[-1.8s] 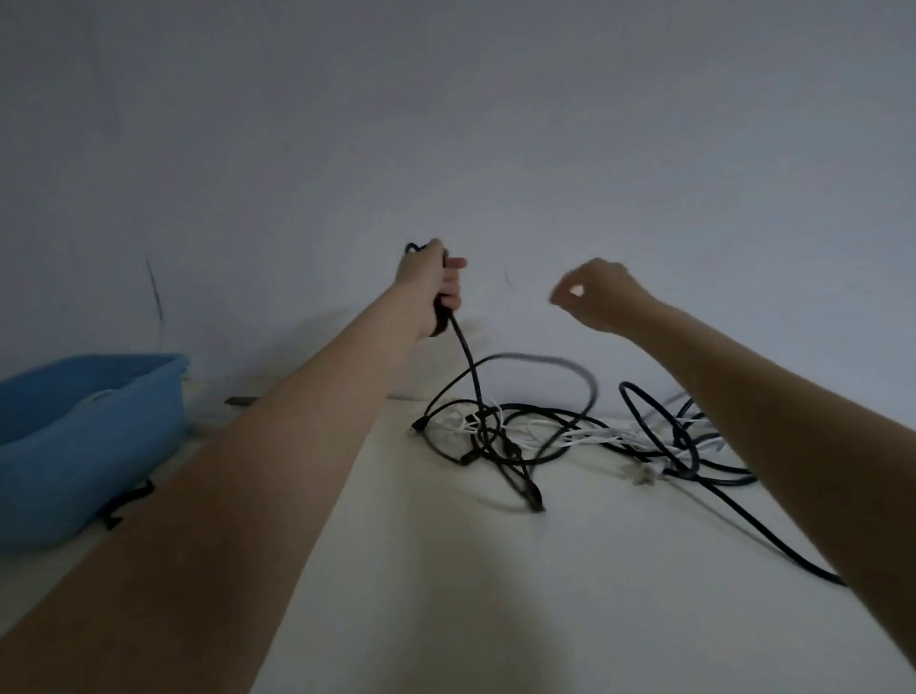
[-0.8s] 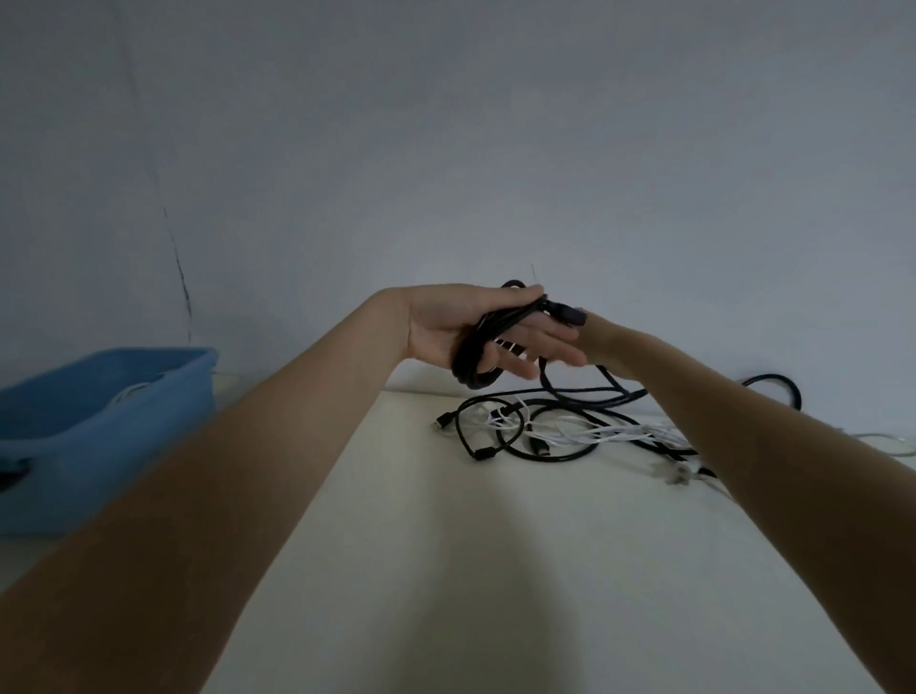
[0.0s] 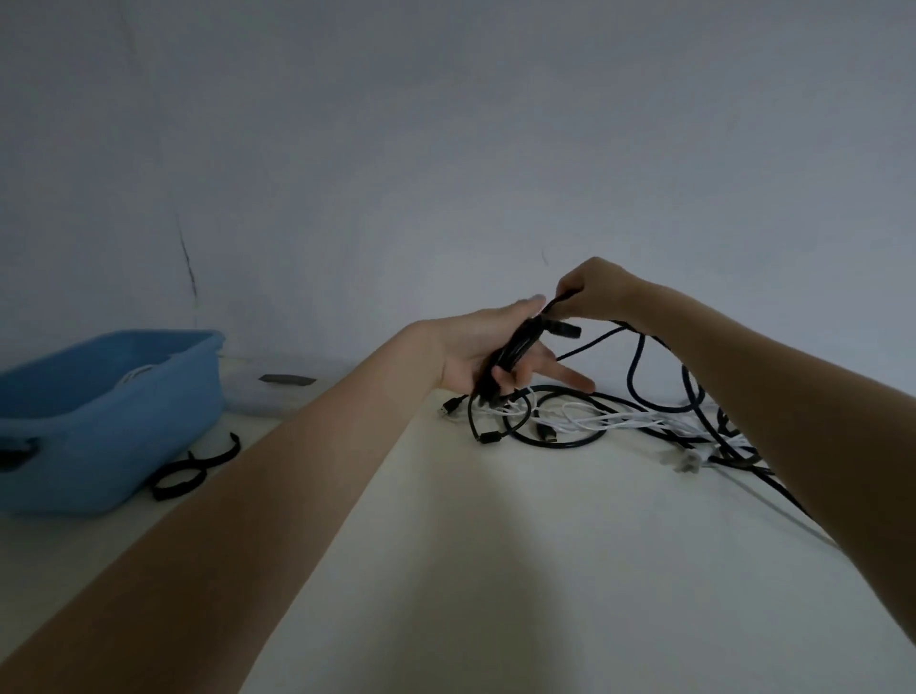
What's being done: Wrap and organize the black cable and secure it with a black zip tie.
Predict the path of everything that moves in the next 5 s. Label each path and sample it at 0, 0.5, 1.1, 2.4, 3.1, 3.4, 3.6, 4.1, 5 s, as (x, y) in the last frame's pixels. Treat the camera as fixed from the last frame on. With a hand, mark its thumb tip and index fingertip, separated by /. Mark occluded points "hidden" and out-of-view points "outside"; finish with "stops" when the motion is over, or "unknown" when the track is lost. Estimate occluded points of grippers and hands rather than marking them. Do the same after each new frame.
black USB cable: (512, 353) (493, 343) (457, 282) (445, 264) (512, 344) (458, 385) (438, 383) (469, 285) (450, 367)
left hand: (539, 293)/(554, 356) (507, 286)/(529, 313) (471, 267)/(481, 269) (473, 187)/(494, 217) (574, 272)/(550, 302) (521, 365)/(505, 393) (481, 356)/(472, 374) (448, 229)/(480, 246) (511, 327)/(497, 367)
right hand: (546, 312)/(557, 317) (537, 298)/(543, 307) (551, 301)/(586, 331) (606, 383)/(570, 341) (513, 398)/(556, 412) (548, 317)/(596, 323) (527, 292)/(552, 302) (474, 351)/(494, 371) (572, 310)/(600, 314)

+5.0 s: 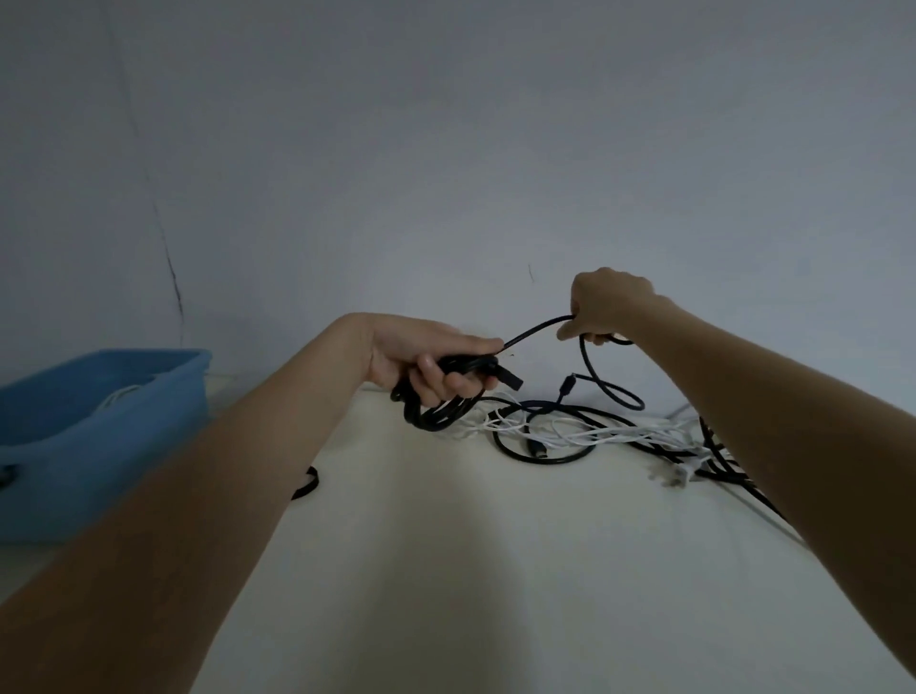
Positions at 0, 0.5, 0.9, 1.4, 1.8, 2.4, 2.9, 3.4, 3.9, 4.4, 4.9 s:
black USB cable: (441, 386) (405, 395) (445, 357) (441, 295) (498, 304) (458, 390) (462, 328) (522, 300) (498, 375) (468, 366) (482, 330)
left hand: (501, 347)/(487, 388) (457, 351)/(454, 388) (464, 288)/(477, 330) (425, 235)/(450, 253) (529, 230)/(559, 283) (485, 334)/(499, 385) (465, 266)/(478, 290) (537, 230)/(571, 262) (569, 339)/(560, 388) (485, 290)/(488, 337) (502, 269)/(504, 287)
right hand: (560, 329)/(587, 332) (520, 327)/(513, 351) (503, 281)/(521, 306) (484, 397)/(485, 428) (531, 378)/(559, 394) (534, 301)/(554, 310) (498, 347)/(511, 364) (498, 379)/(520, 402) (563, 313)/(601, 339) (542, 282)/(565, 285) (485, 391)/(484, 408)

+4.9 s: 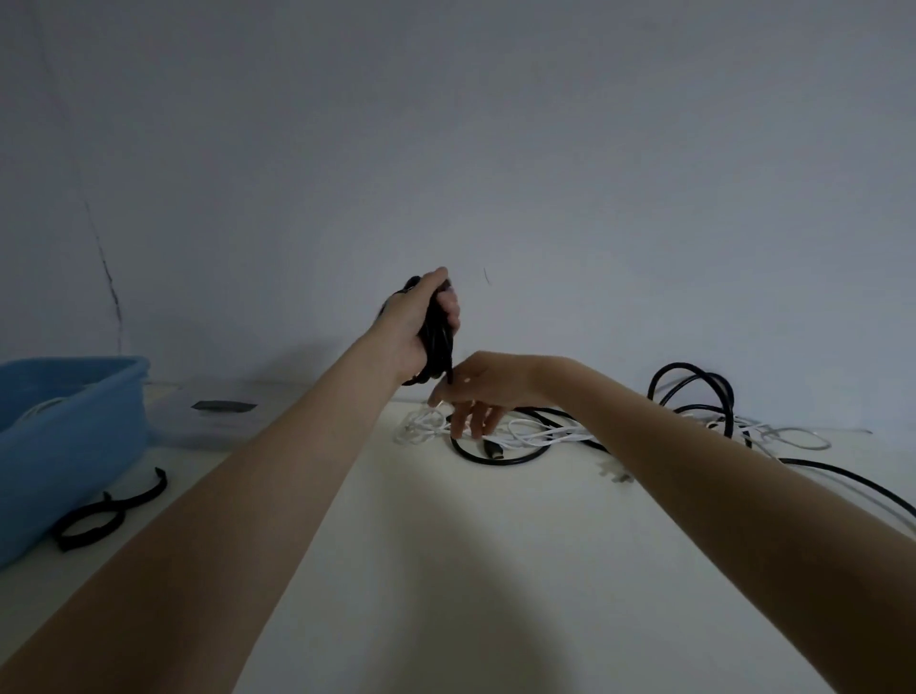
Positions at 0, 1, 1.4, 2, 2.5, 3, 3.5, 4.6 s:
black USB cable: (434, 332) (467, 399) (489, 367) (484, 410) (264, 431) (179, 441) (320, 435) (520, 431)
black tie strap: hidden hidden (230, 495) (230, 495) (230, 495) (218, 498) (387, 390) (574, 353)
left hand: (452, 271)/(454, 289) (485, 371)/(467, 377) (490, 355)/(475, 357) (497, 371)/(481, 396) (299, 378)/(272, 407) (224, 389)/(216, 406) (345, 375)/(341, 406) (547, 413)/(527, 396)
right hand: (437, 394)/(437, 411) (473, 386)/(466, 378) (496, 367)/(498, 362) (485, 364)/(487, 378) (274, 386)/(281, 374) (253, 510)/(250, 500) (376, 364)/(350, 374) (552, 316)/(534, 328)

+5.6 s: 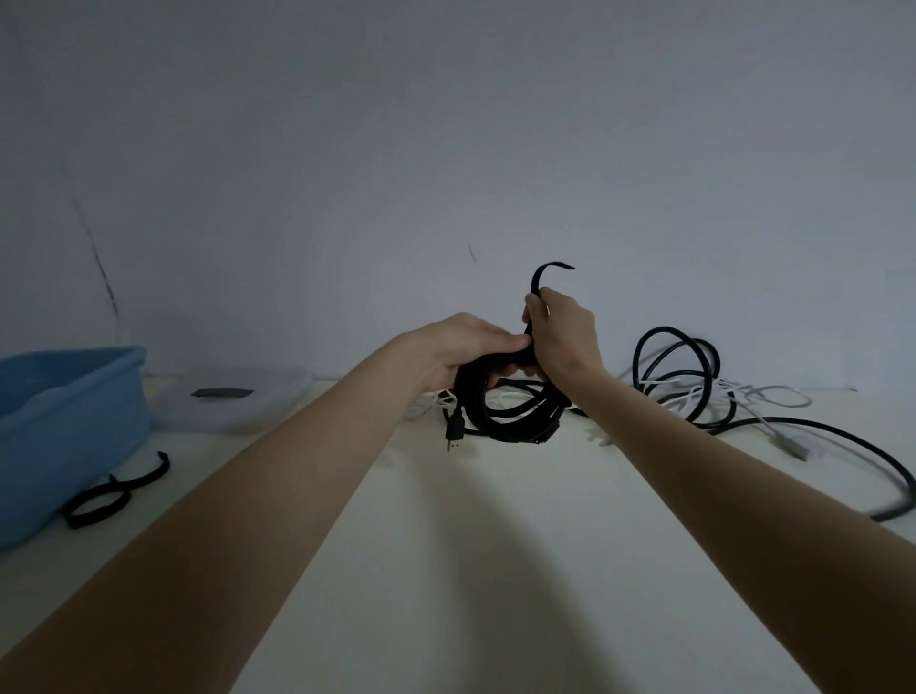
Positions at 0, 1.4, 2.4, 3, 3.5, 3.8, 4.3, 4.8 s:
black USB cable: (508, 396) (506, 376) (480, 375) (484, 383) (483, 390) (486, 400) (497, 415) (488, 418)
black tie strap: (537, 293) (499, 332) (478, 319) (486, 333) (505, 311) (511, 315) (517, 325) (508, 338)
left hand: (532, 343)/(531, 357) (502, 343)/(513, 344) (476, 323)/(484, 332) (476, 340)/(490, 343) (475, 348)/(486, 336) (480, 361)/(494, 348) (492, 374)/(508, 364) (484, 382)/(499, 373)
right hand: (537, 292)/(528, 319) (520, 298)/(526, 302) (489, 355)/(458, 297) (468, 344)/(461, 319) (483, 334)/(477, 333) (488, 343)/(487, 344) (496, 354)/(498, 354) (496, 370)/(488, 369)

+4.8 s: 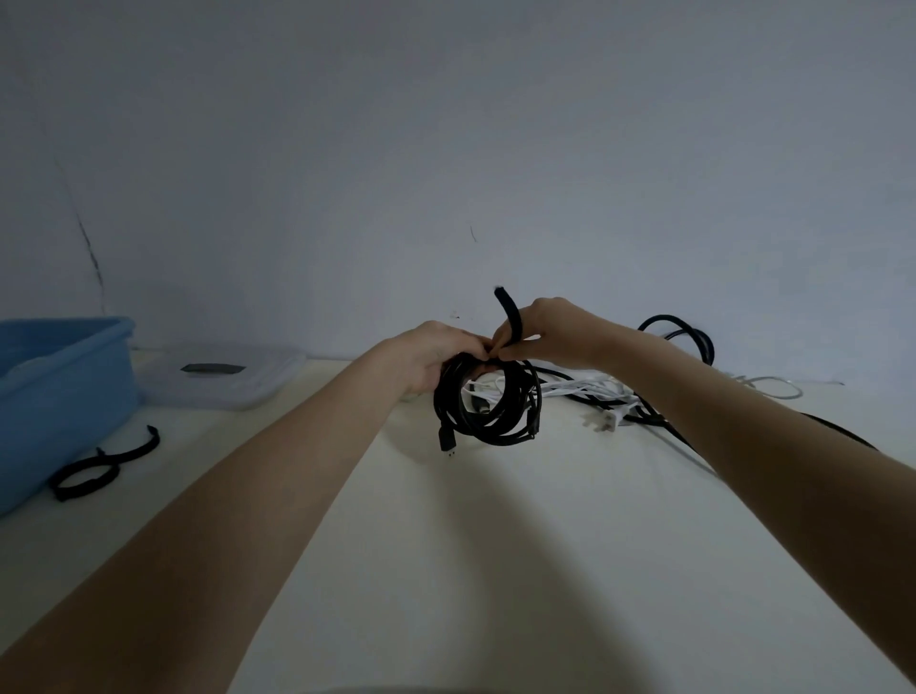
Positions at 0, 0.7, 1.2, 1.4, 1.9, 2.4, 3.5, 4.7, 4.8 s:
black USB cable: (488, 401) (493, 415) (507, 396) (498, 399) (485, 387) (458, 349) (366, 380) (31, 367) (30, 381)
black tie strap: (512, 321) (513, 334) (494, 319) (499, 344) (484, 339) (452, 302) (359, 325) hidden hidden
left hand: (484, 365)/(500, 356) (497, 386)/(503, 374) (509, 365)/(501, 338) (497, 364)/(487, 328) (468, 353)/(480, 345) (437, 315)/(446, 316) (355, 325)/(366, 339) outside outside
right hand: (498, 353)/(489, 351) (497, 356)/(501, 362) (488, 338)/(503, 349) (475, 338)/(492, 346) (488, 324)/(487, 336) (464, 314)/(461, 286) (364, 313)/(347, 309) (60, 317)/(55, 333) (68, 341)/(61, 356)

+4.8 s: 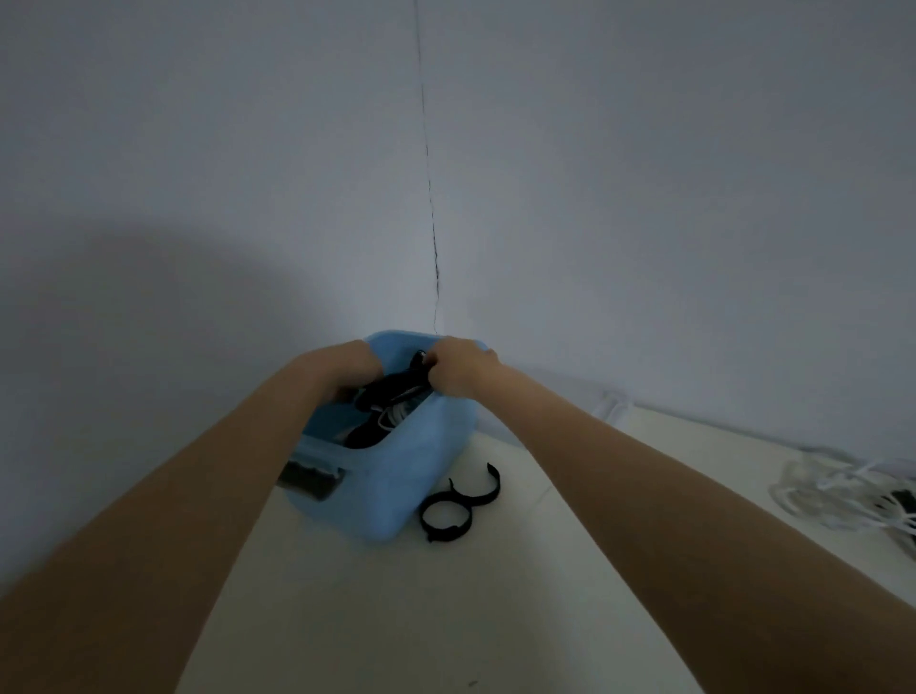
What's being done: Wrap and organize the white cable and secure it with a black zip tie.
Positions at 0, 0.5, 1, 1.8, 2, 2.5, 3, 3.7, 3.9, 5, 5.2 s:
black USB cable: (394, 386) (407, 359) stops
black tie strap curled into a ring: (445, 517) (442, 515) (644, 522) (644, 522) (644, 522) (644, 522) (644, 522) (644, 522) (644, 522) (644, 522) hidden
curved black tie strap: (484, 495) (491, 481) (710, 527) (767, 544) stops
white cable: (852, 497) (852, 497) (852, 497) outside outside outside outside outside outside outside outside
left hand: (374, 378)/(378, 393) (504, 363)/(539, 377) (709, 460)/(738, 480) outside outside outside outside outside outside outside (892, 420)/(892, 438)
right hand: (441, 365)/(431, 378) (477, 537)/(434, 519) (790, 530)/(722, 504) outside outside unknown

